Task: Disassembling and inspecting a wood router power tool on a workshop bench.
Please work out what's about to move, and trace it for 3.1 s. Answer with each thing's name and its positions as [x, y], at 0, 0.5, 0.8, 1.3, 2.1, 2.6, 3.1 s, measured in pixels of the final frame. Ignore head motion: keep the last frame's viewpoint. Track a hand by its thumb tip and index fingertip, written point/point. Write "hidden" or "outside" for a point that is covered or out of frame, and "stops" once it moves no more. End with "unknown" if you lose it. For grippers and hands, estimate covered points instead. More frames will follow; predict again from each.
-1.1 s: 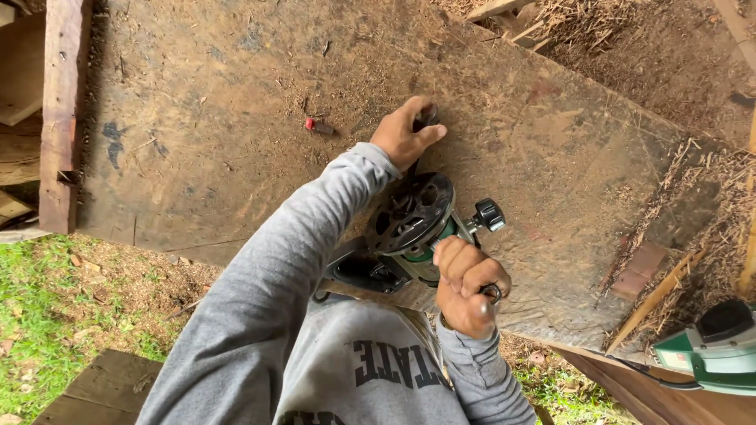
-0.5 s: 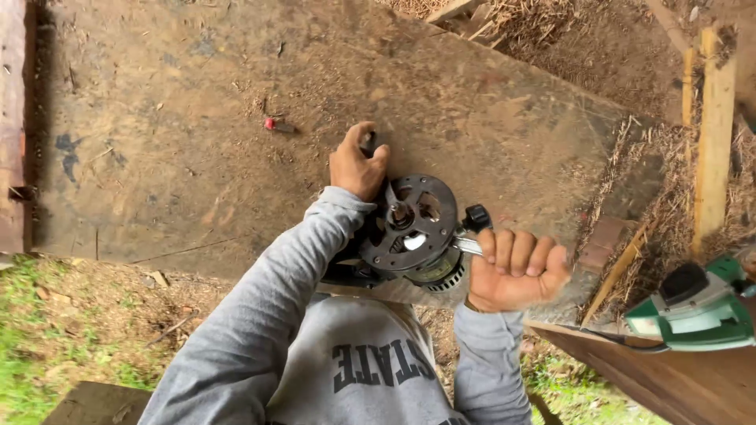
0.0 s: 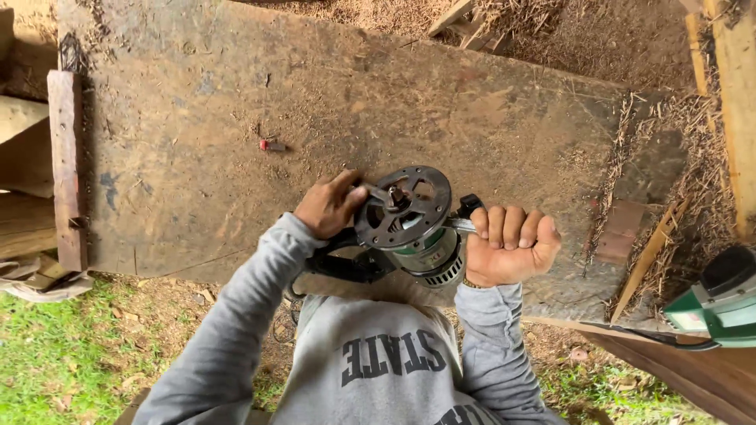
green and black wood router: [409, 223] [417, 235] [433, 261] [458, 294] [455, 286] [435, 280] [434, 262]
dark flat wrench: [364, 189] [377, 199] [392, 220] [427, 273] [423, 300] [413, 317] [465, 325]
silver wrench: [468, 226] [484, 241] [501, 265] [507, 291] [494, 318] [459, 341] hidden
left hand: [358, 183]/[356, 177] [370, 199]/[376, 184] [382, 222]/[390, 217] [412, 263]/[417, 255] [417, 307]/[410, 297] [410, 330]/[399, 328] [472, 351]/[483, 370]
right hand: [553, 218]/[524, 243] [571, 232]/[543, 257] [587, 255]/[563, 275] [578, 275]/[553, 296] [509, 330]/[494, 322] [457, 323]/[444, 342] [430, 317]/[417, 324]

